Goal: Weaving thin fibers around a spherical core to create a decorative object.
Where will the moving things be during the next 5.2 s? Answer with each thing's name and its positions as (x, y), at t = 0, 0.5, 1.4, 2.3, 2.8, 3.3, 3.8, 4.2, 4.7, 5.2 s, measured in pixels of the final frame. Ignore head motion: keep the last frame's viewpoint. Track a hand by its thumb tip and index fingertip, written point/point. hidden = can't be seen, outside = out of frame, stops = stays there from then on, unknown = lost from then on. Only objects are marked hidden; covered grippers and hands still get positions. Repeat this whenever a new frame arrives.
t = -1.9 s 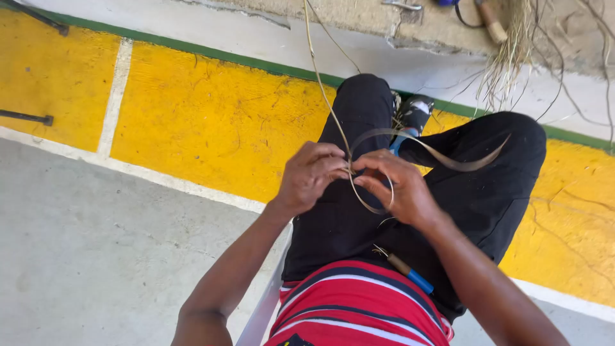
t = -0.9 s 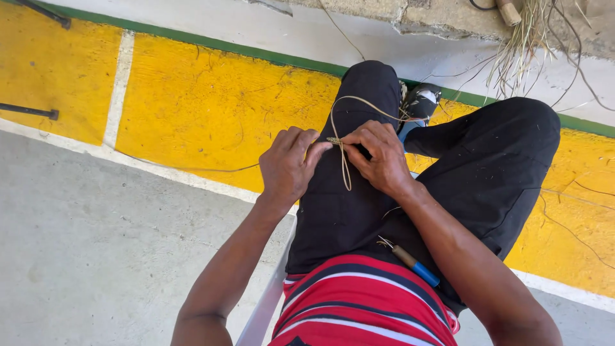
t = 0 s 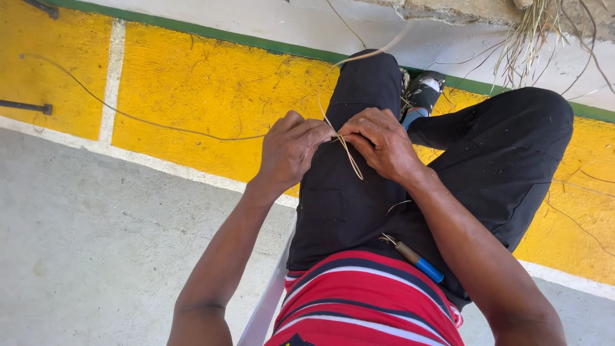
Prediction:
long pale weaving fiber strand: (332, 77) (344, 88) (362, 131) (362, 158) (332, 95) (371, 95) (385, 181) (422, 190) (428, 165) (412, 159)
left hand: (324, 141)/(332, 131) (333, 139)/(333, 129) (331, 136)/(334, 126) (334, 139)/(343, 126) (338, 138)/(347, 130) (330, 137)/(339, 126) (338, 151)/(340, 135) (339, 138)/(337, 131) (342, 132)/(338, 127) (327, 136)/(323, 129)
right hand: (347, 138)/(346, 131) (346, 139)/(346, 126) (342, 119)/(342, 110) (335, 115)/(334, 108) unknown

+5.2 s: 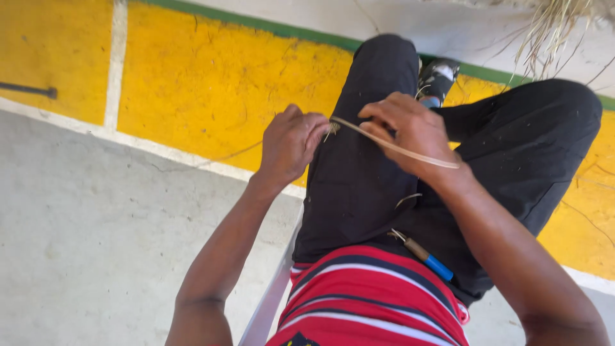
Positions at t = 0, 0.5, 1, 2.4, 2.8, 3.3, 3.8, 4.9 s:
small round woven fiber piece: (332, 127) (338, 135) (338, 135) (338, 125) (351, 141) (352, 145) (354, 138) (365, 152)
long pale weaving fiber strand: (413, 155) (421, 182) (420, 174) (386, 93) (384, 30) (376, 15) (413, 31) (359, 60)
left hand: (327, 130)/(323, 123) (330, 143)/(334, 133) (332, 137)/(334, 129) (333, 118)/(340, 114) (347, 132)/(355, 128) (348, 136)/(356, 130) (351, 135)/(359, 123) (353, 144)/(363, 137)
right hand: (363, 125)/(365, 114) (347, 145)/(345, 133) (347, 143)/(344, 133) unknown

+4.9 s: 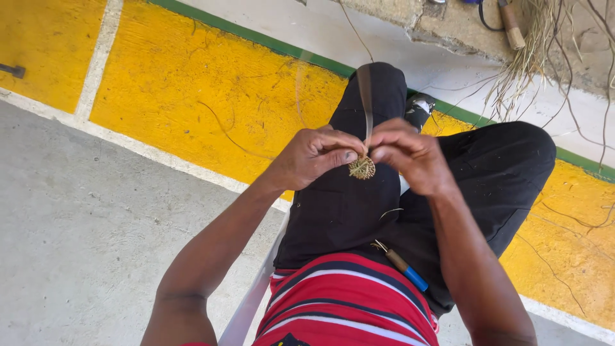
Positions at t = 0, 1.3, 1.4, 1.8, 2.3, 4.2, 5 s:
small round woven fiber piece: (361, 167) (346, 174) (341, 174) (340, 168) (329, 157) (328, 148) (332, 155)
long pale weaving fiber strand: (365, 82) (335, 264) (334, 251) (364, 207) (344, 189) (382, 73) (364, 27)
left hand: (353, 158)/(361, 152) (338, 179)/(339, 167) (330, 180)/(333, 172) (329, 179)/(331, 175) (319, 162)/(321, 157) (319, 147)/(326, 141) (327, 150)/(336, 142)
right hand: (373, 159)/(369, 148) (351, 166)/(346, 164) (345, 164)/(341, 165) (349, 74)/(347, 80) (337, 162)/(336, 153) unknown

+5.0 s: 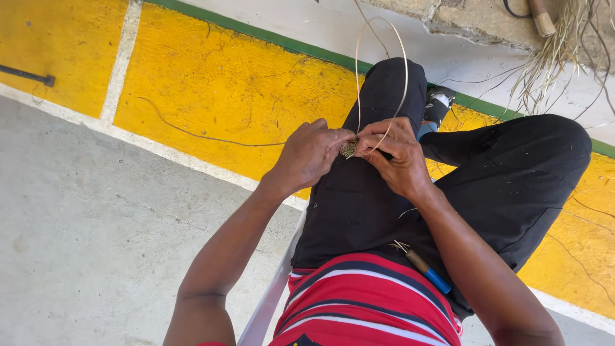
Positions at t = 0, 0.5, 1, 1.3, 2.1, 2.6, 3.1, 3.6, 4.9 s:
small round woven fiber piece: (349, 149) (352, 151) (368, 154) (372, 171) (355, 148) (357, 147) (354, 145) (359, 136) (370, 165)
long pale weaving fiber strand: (380, 18) (376, 18) (342, 29) (347, 204) (352, 110) (353, 113) (346, 116) (358, 102) (368, 117)
left hand: (344, 144)/(352, 137) (347, 146)/(356, 139) (353, 148)/(365, 140) (358, 160)/(370, 153) (348, 154)/(350, 142) (352, 152)/(353, 141) (348, 143)/(350, 139) (350, 140)/(356, 133) (360, 172)/(372, 162)
right hand: (357, 155)/(359, 147) (360, 152)/(361, 146) (376, 145)/(368, 138) (393, 109)/(392, 108) (364, 151)/(362, 146) (366, 151)/(366, 143) (362, 151)/(365, 144) (365, 138)/(369, 130) unknown

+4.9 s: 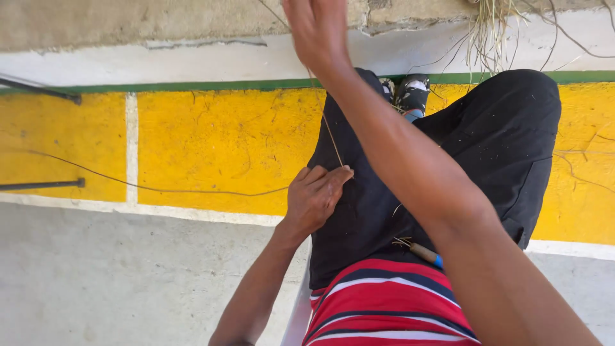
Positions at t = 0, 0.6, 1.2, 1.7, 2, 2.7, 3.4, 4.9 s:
small round woven fiber piece: (346, 174) (329, 157) (352, 166) (355, 169) (359, 168) (369, 169) (365, 171) (327, 154)
long pale weaving fiber strand: (330, 133) (382, 89) (325, 75) (326, 78) (344, 45) (337, 86) (321, 89) (315, 126)
left hand: (339, 183)/(346, 171) (320, 153)/(325, 147) (345, 159)/(352, 154) (349, 161)/(356, 154) (354, 161)/(361, 152) (357, 158)/(366, 151) (351, 162)/(363, 155) (322, 153)/(302, 156)

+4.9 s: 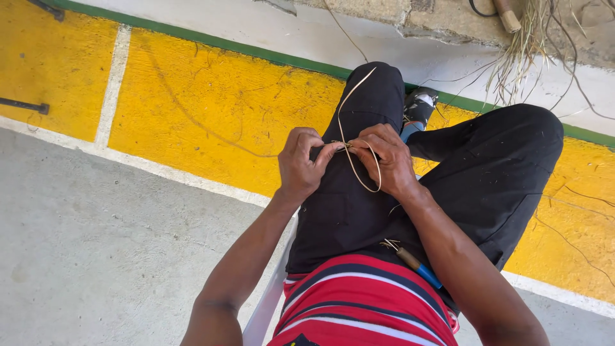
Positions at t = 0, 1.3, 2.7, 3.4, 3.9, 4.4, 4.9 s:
long pale weaving fiber strand: (340, 113) (369, 176) (387, 86) (362, 49) (362, 42) (374, 42) (378, 57)
left hand: (340, 144)/(320, 141) (339, 148)/(346, 140) (336, 138)/(341, 130) (336, 141)/(349, 133) (335, 140)/(348, 130) (338, 144)/(350, 133) (342, 145)/(352, 137)
right hand: (353, 151)/(355, 142) (364, 135)/(365, 133) (506, 24)/(525, 12) (360, 151)/(363, 144) (358, 153)/(359, 146) (356, 149)/(357, 143) (355, 149)/(356, 142)

